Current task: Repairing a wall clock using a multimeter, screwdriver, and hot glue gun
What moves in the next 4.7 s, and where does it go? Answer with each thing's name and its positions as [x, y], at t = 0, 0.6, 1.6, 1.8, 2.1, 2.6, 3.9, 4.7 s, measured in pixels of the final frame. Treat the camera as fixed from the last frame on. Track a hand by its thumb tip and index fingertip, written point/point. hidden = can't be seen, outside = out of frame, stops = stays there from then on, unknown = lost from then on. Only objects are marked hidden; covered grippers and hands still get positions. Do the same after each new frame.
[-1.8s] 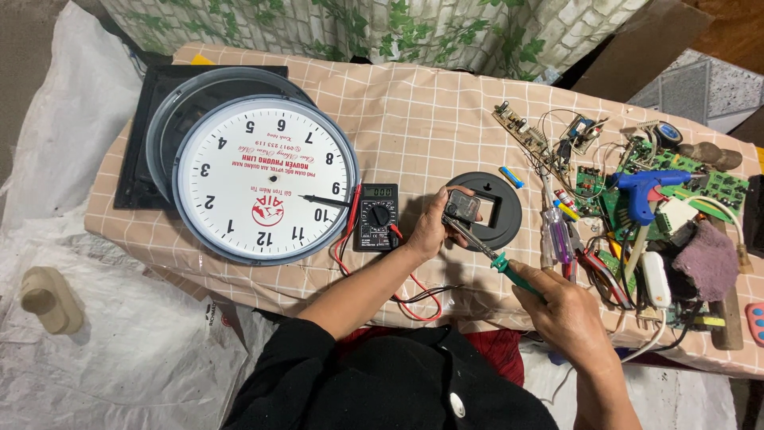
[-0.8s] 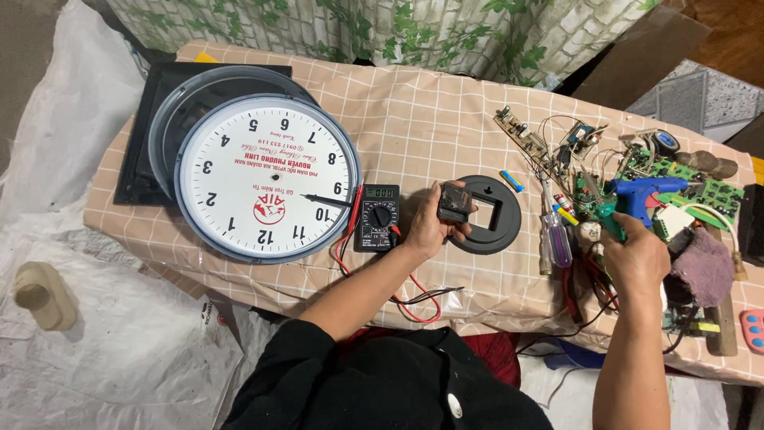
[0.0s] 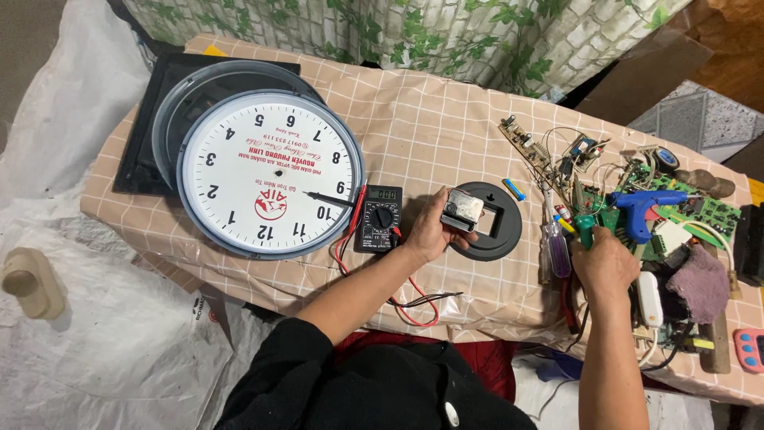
small square clock movement: [462, 210] [464, 210] [500, 210] [494, 210] [487, 205] [483, 215] [486, 220] [486, 220]
round white clock face: [272, 174] [272, 174] [272, 174] [272, 174] [272, 174] [272, 174] [273, 178] [214, 147]
left hand: [444, 190]/[470, 197] [446, 192]/[458, 199] [470, 204]/[470, 187] [478, 210]/[475, 189] [502, 248]/[509, 225] [214, 169]/[187, 152] [222, 204]/[204, 206] [153, 194]/[143, 200]
right hand: [576, 243]/[595, 231] [467, 233]/[493, 185] [486, 221]/[516, 194] [480, 228]/[504, 197] [482, 234]/[498, 198] [472, 231]/[486, 202] [389, 280]/[396, 235] [375, 288]/[374, 240]

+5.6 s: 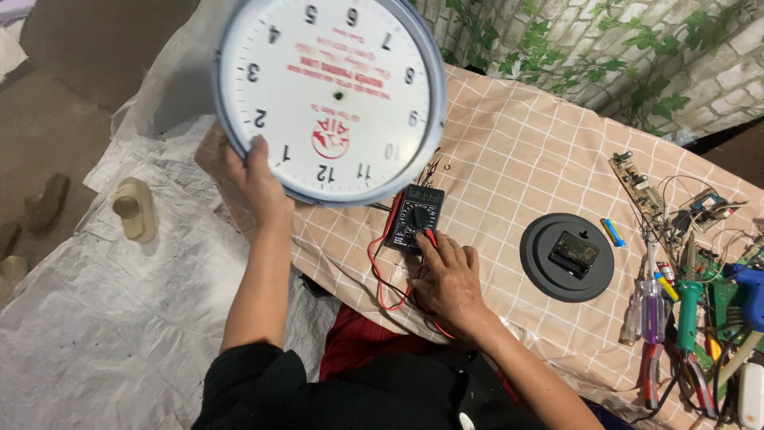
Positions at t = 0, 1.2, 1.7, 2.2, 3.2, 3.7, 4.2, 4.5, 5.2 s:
small square clock movement: [574, 254] [574, 254] [574, 254] [578, 254] [569, 270] [566, 254] [565, 253] [568, 258] [572, 260]
round white clock face: [332, 93] [479, 198] [453, 184] [449, 182] [457, 182] stops
mauve cleaning cloth: outside outside outside outside outside outside outside outside [567, 291]
left hand: [269, 134]/[248, 123] [419, 188]/[411, 178] [394, 188]/[380, 183] [395, 184]/[381, 181] [556, 241]/[585, 241] [553, 232]/[580, 238] [553, 235]/[577, 253] [556, 238]/[583, 261] [563, 247]/[585, 245]
right hand: [415, 284]/[419, 234] [573, 278]/[596, 265] [556, 283]/[603, 259] [565, 269]/[601, 238] [558, 291]/[599, 264] outside outside outside [561, 278]/[573, 277]

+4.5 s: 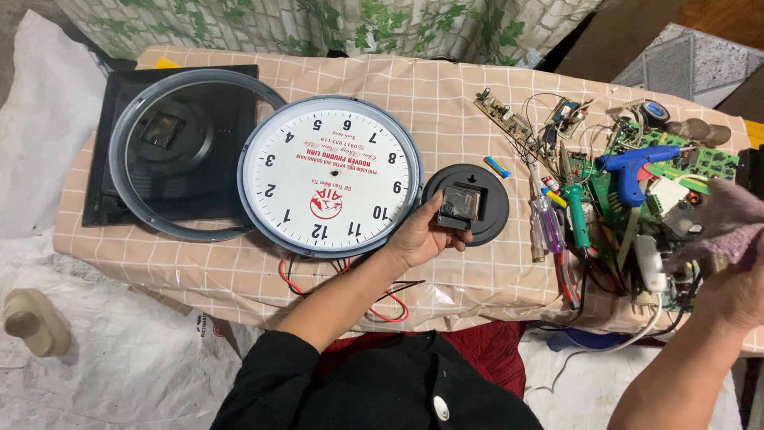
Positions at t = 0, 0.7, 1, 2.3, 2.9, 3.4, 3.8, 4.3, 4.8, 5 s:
mauve cleaning cloth: [725, 223] [463, 240] [455, 236] [457, 236] [492, 246] [485, 227] [493, 240] [483, 234] [753, 227] outside
left hand: [440, 195]/[472, 205] [447, 201]/[467, 192] [443, 199]/[458, 192] [448, 203]/[464, 196] [443, 194]/[472, 193] [445, 203]/[473, 212] stops
right hand: [763, 226]/[723, 190] [452, 231]/[460, 227] [458, 242]/[453, 225] [456, 233]/[453, 231] [498, 237]/[500, 228] [484, 228]/[483, 214] [488, 232]/[485, 219] [486, 237]/[478, 226] [738, 196]/[750, 175] [760, 203]/outside

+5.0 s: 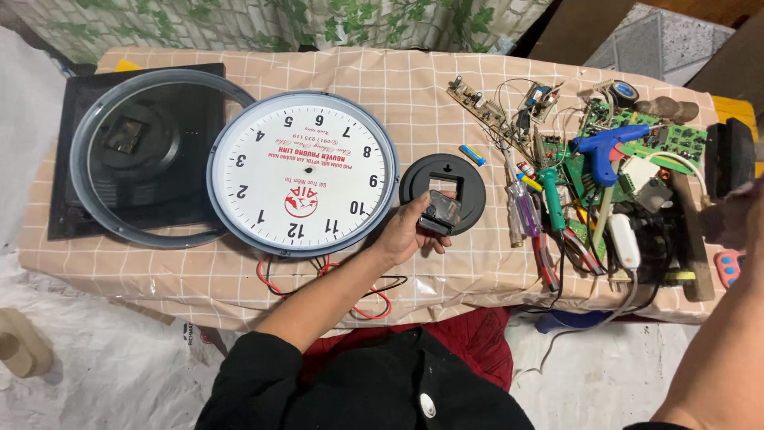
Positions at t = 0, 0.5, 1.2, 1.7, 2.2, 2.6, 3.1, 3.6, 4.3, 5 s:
mauve cleaning cloth: [726, 219] [739, 206] stops
white power strip: [624, 241] [624, 241] [627, 241] [701, 219] [757, 160] [689, 182] [636, 201] [635, 217] [669, 216] [655, 215]
left hand: [426, 195]/[453, 199] [428, 197]/[449, 197] [428, 198]/[449, 198] [429, 197]/[450, 198] [425, 194]/[449, 192] [428, 197]/[447, 192] [432, 198]/[447, 195] [437, 208]/[441, 196] [438, 214]/[443, 195] [440, 215]/[443, 194]
right hand: [726, 178]/[733, 158] [648, 244]/[658, 246] [617, 257]/[640, 253] [700, 240]/[695, 248] [749, 176]/[744, 190] [683, 200]/[692, 226] [624, 219]/[644, 226] [610, 234]/[663, 216] [639, 233]/[686, 227] [628, 240]/[660, 231]

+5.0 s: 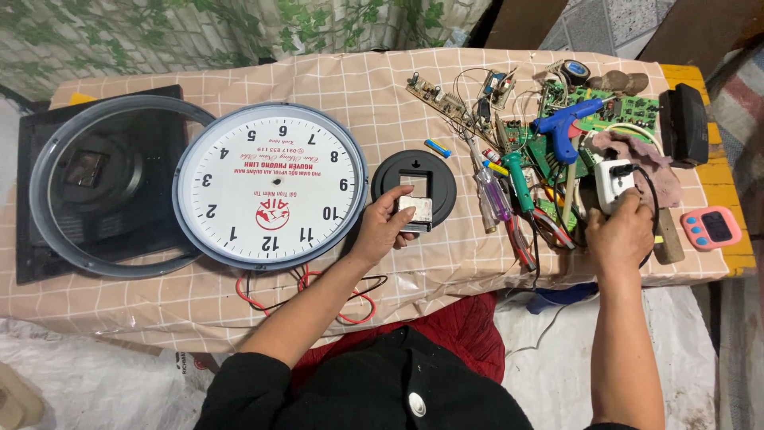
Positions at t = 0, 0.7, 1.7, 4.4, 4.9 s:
left hand: [411, 210]/[412, 189] [413, 215]/[412, 192] [422, 234]/[417, 200] [508, 196]/[529, 187] [506, 192]/[517, 196]
right hand: [596, 212]/[625, 200] [558, 225]/[566, 221] [622, 151]/[630, 158] unknown

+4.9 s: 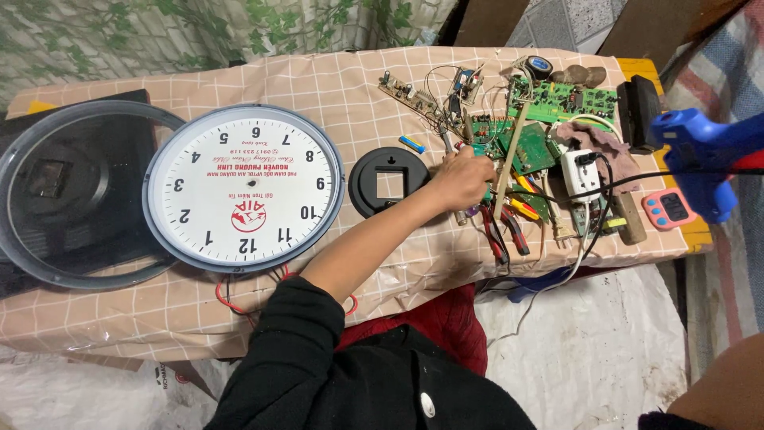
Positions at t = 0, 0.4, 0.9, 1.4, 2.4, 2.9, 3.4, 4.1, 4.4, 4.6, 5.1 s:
small square clock movement: hidden [398, 219] [398, 219] [398, 219] [398, 219] [398, 219] [398, 219] [395, 215] [397, 216] [394, 214] [378, 206]
blue hot glue gun: hidden hidden [524, 138] [546, 165] hidden hidden [699, 218] [465, 238] [444, 248] [437, 252] [415, 250]
left hand: [478, 184]/[490, 187] [511, 211]/[498, 197] [522, 154]/[519, 107] [533, 164]/[547, 155] [468, 189]/[492, 190] [463, 183]/[479, 180] [391, 156]/[403, 128] [390, 231]/[382, 196] [391, 223]/[391, 202] [387, 213]/[389, 204] [379, 203]/[373, 197]

